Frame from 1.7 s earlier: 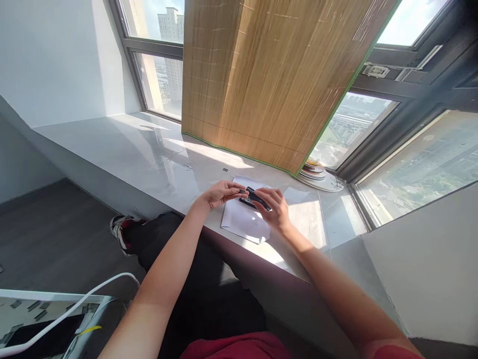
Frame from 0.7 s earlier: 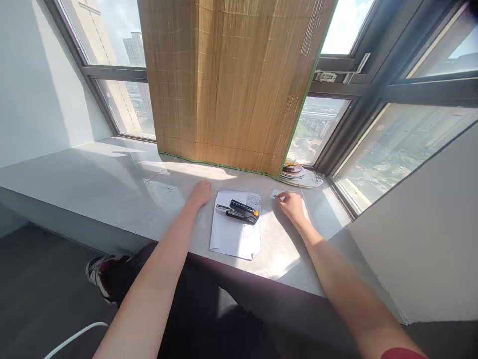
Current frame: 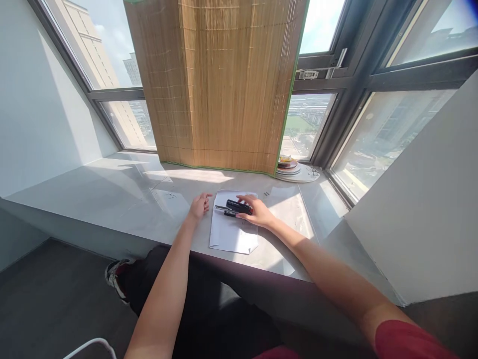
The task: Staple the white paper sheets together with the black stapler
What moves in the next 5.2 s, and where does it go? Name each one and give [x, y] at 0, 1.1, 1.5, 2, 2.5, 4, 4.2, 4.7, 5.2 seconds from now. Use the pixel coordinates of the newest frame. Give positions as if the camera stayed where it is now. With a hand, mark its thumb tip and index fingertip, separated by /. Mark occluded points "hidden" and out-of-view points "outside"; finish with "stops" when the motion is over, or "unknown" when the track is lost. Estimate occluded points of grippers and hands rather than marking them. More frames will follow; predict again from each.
black stapler: [237, 208] [236, 209] [236, 209] [236, 209] [237, 209] [236, 211] [236, 217] [264, 204] [261, 211]
white paper sheets: [235, 223] [235, 223] [235, 223] [235, 223] [235, 223] [235, 223] [237, 224] [223, 213] [223, 212]
small strip of staples: [208, 195] [217, 206] [217, 206] [217, 207] [217, 208] hidden hidden hidden hidden
left hand: [208, 190]/[211, 195] [222, 209]/[225, 207] [223, 209]/[225, 207] [222, 210]/[225, 208] [222, 210]/[224, 208] [227, 207]/[226, 204] [224, 206]/[229, 204] [210, 207]/[217, 203] [242, 226]/[244, 215]
right hand: [238, 212]/[236, 199] [238, 214]/[233, 204] [238, 214]/[233, 204] [238, 214]/[233, 204] [238, 214]/[233, 204] [236, 216]/[234, 206] [235, 220]/[233, 213] [261, 207]/[259, 201] [255, 219]/[251, 211]

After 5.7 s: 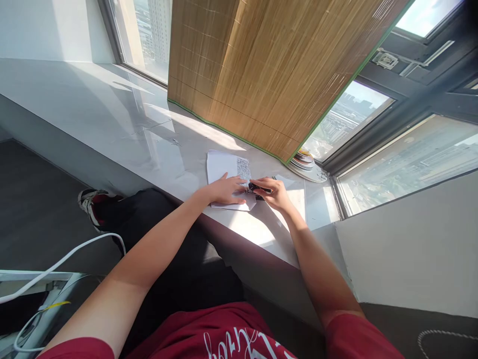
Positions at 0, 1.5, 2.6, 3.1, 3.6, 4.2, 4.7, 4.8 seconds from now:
black stapler: [259, 189] [256, 191] [250, 189] [246, 189] [246, 191] [250, 188] [258, 187] [260, 189]
right hand: [254, 189]/[249, 183] [251, 190]/[243, 185] [242, 191]/[239, 178] [240, 195]/[238, 180] [242, 193]/[238, 181] [243, 188]/[240, 182] [251, 186]/[254, 190] [254, 191]/[255, 190]

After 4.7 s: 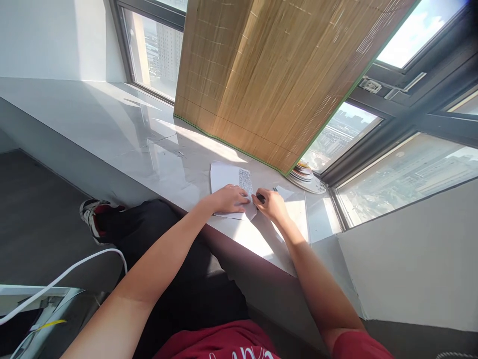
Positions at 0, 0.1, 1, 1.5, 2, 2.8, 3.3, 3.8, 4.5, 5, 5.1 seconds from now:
black stapler: [261, 197] [262, 200] [226, 175] [252, 198] [272, 208] [272, 208] [272, 208] [272, 208] [241, 192] [247, 188] [247, 188]
white paper sheets: [232, 190] [231, 191] [230, 196] [255, 222] [272, 226] [246, 212] [215, 190] [230, 218] [240, 215] stops
left hand: [245, 210]/[249, 206] [243, 208]/[246, 209] [221, 173]/[220, 180] [223, 173]/[220, 180] [223, 174]/[220, 180] [221, 171]/[216, 178] [214, 166]/[209, 174] [222, 169]/[221, 180] [226, 189]/[231, 185] [222, 185]/[229, 181] [223, 185]/[229, 181]
right hand: [254, 197]/[257, 201] [256, 202]/[257, 200] [223, 173]/[226, 170] [252, 195]/[253, 192] [286, 191]/[279, 191] [249, 182]/[247, 174] [215, 162]/[219, 155] [232, 183]/[234, 172] [243, 203]/[246, 196] [255, 192]/[252, 184] [255, 192]/[252, 184]

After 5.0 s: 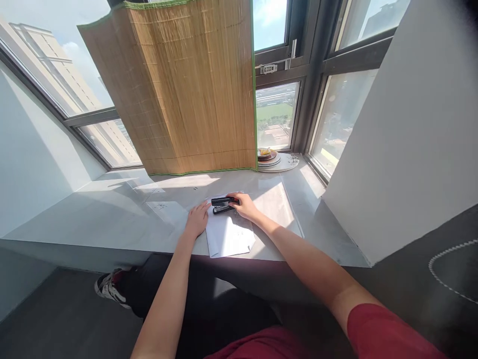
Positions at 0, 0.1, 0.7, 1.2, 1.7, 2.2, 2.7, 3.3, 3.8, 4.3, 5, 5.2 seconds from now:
black stapler: [225, 204] [225, 204] [225, 205] [227, 200] [218, 206] [220, 203] [223, 204] [221, 205] [225, 206] [225, 206] [225, 203] [231, 193]
small strip of staples: [195, 188] [195, 188] [195, 188] [195, 188] [195, 188] [195, 188] [195, 188] [195, 188] [195, 188] [193, 189] [197, 187] [210, 189]
left hand: [205, 213]/[211, 206] [205, 213]/[211, 205] [203, 213]/[210, 205] [199, 205]/[203, 201] [207, 210]/[209, 207] [205, 209]/[209, 209] [215, 211]/[213, 220] [212, 211]/[214, 222] [211, 210]/[211, 222] [192, 190]/[194, 191] [200, 188]/[199, 191] [211, 186]/[212, 188]
right hand: [230, 205]/[225, 199] [231, 205]/[225, 199] [237, 197]/[229, 197] [232, 203]/[228, 198] [224, 209]/[217, 211] [229, 203]/[222, 203] [222, 208]/[222, 200] [224, 207]/[223, 210] [252, 194]/[250, 187] [253, 190]/[251, 183] [228, 206]/[227, 202] [231, 196]/[232, 194]

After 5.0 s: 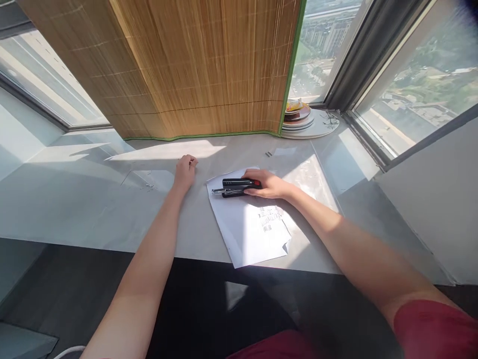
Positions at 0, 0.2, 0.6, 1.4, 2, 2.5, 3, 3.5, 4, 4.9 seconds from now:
black stapler: [239, 186] [245, 171] [243, 175] [242, 177] [242, 175] [243, 175] [242, 176] [242, 177] [238, 186] [266, 168]
white paper sheets: [249, 218] [249, 218] [249, 218] [249, 218] [249, 218] [249, 218] [249, 218] [249, 218] [253, 220] [224, 199]
small strip of staples: [194, 160] [214, 164] [218, 170] hidden hidden hidden hidden hidden hidden hidden
left hand: [198, 161]/[198, 165] [216, 160]/[216, 163] [225, 170]/[224, 167] [231, 180]/[229, 176] [227, 175]/[225, 170] [230, 180]/[229, 176] [226, 182]/[227, 177] [222, 181]/[223, 175] [225, 184]/[228, 172] [196, 162]/[196, 167]
right hand: [245, 193]/[241, 185] [248, 177]/[248, 173] [247, 178]/[247, 174] [247, 180]/[245, 176] [247, 181]/[246, 176] [246, 181]/[246, 177] [247, 181]/[246, 176] [247, 180]/[246, 176] [240, 187]/[239, 181] [269, 166]/[268, 163]

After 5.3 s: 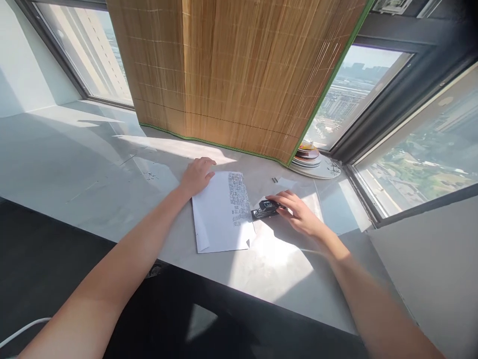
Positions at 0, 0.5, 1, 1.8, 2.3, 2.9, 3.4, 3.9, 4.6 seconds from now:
black stapler: [267, 208] [261, 217] [253, 219] [253, 220] [249, 219] [260, 200] [243, 206] [272, 220] [272, 220]
white paper sheets: [223, 210] [221, 212] [221, 213] [222, 213] [223, 214] [223, 218] [223, 218] [264, 233] [193, 211]
left hand: [214, 173]/[218, 171] [239, 222]/[253, 207] [241, 227]/[255, 211] unknown
right hand: [279, 209]/[266, 201] [269, 219]/[252, 207] [261, 220]/[242, 209] [263, 224]/[242, 213] [261, 223]/[241, 214] [260, 206]/[262, 204] [246, 215]/[246, 211] [267, 187]/[270, 178] [192, 172]/[198, 163]

